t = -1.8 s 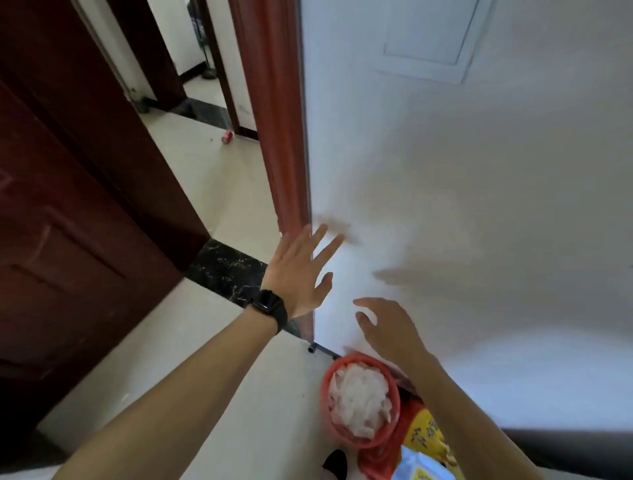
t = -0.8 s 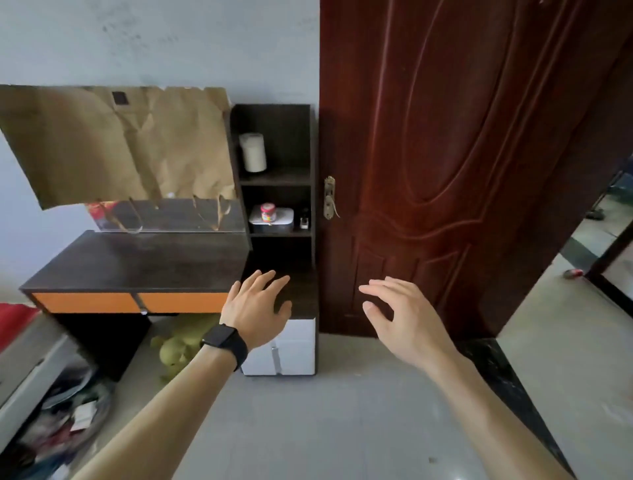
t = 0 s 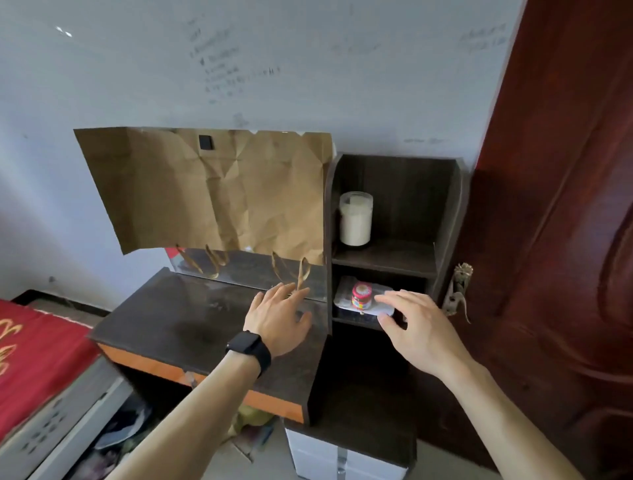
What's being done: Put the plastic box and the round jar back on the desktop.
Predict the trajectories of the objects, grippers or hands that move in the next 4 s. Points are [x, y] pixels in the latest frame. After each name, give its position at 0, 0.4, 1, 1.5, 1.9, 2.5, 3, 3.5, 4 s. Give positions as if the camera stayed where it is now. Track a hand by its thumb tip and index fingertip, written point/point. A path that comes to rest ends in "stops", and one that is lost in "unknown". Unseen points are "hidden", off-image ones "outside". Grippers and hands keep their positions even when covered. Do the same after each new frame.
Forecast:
small flat clear plastic box: [345, 292] [345, 292] [342, 295] [270, 331] [252, 350] [253, 353] [272, 325] [271, 319] [284, 300]
round jar with pink lid: [362, 295] [362, 295] [363, 294] [327, 339] [291, 353] [288, 355] [299, 332] [298, 323] [314, 302]
left hand: [308, 311]/[309, 286] [321, 289]/[323, 283] [343, 293]/[348, 309] [256, 332]/[259, 343] [238, 338]/[239, 339] [233, 372]/[241, 351] [254, 340]/[261, 321] [261, 343]/[266, 327] [279, 320]/[282, 301]
right hand: [382, 314]/[376, 295] [357, 299]/[355, 291] [349, 295]/[367, 288] [312, 343]/[327, 326] [277, 357]/[292, 342] [276, 354]/[293, 337] [287, 334]/[303, 316] [279, 339]/[297, 317] [301, 320]/[313, 293]

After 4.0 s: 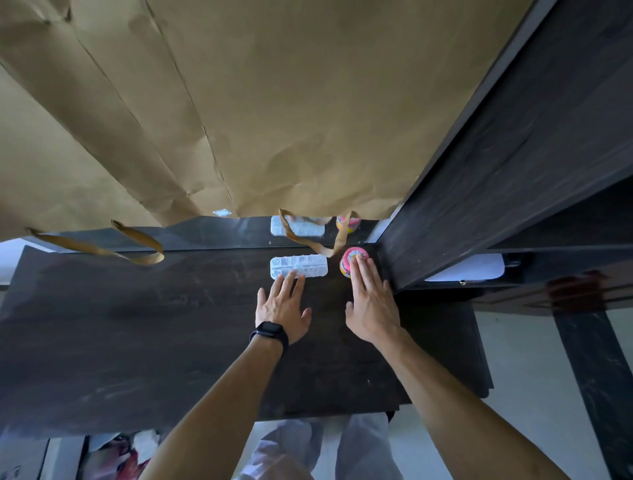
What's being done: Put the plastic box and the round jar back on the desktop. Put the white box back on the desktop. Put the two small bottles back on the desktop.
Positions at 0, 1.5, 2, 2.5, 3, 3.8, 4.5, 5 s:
white lidded box: [469, 269] [459, 310] [268, 370] [199, 293] [200, 293] [188, 286] stops
small clear glass bottle: [506, 257] [506, 257] [506, 257] [506, 257] [506, 257] [506, 257] [511, 270] [524, 340]
left hand: [310, 308]/[300, 272] [459, 325]/[445, 334] [267, 393]/[268, 407] [173, 300]/[181, 317] [226, 329]/[209, 294] [347, 370]/[346, 336] [453, 333]/[450, 290] [521, 257]/[486, 224]
right hand: [350, 304]/[357, 257] [505, 325]/[504, 327] [373, 379]/[372, 354] [297, 371]/[295, 327] [297, 373]/[295, 328] [434, 337]/[437, 329] [506, 296]/[508, 267] [536, 345]/[541, 331]

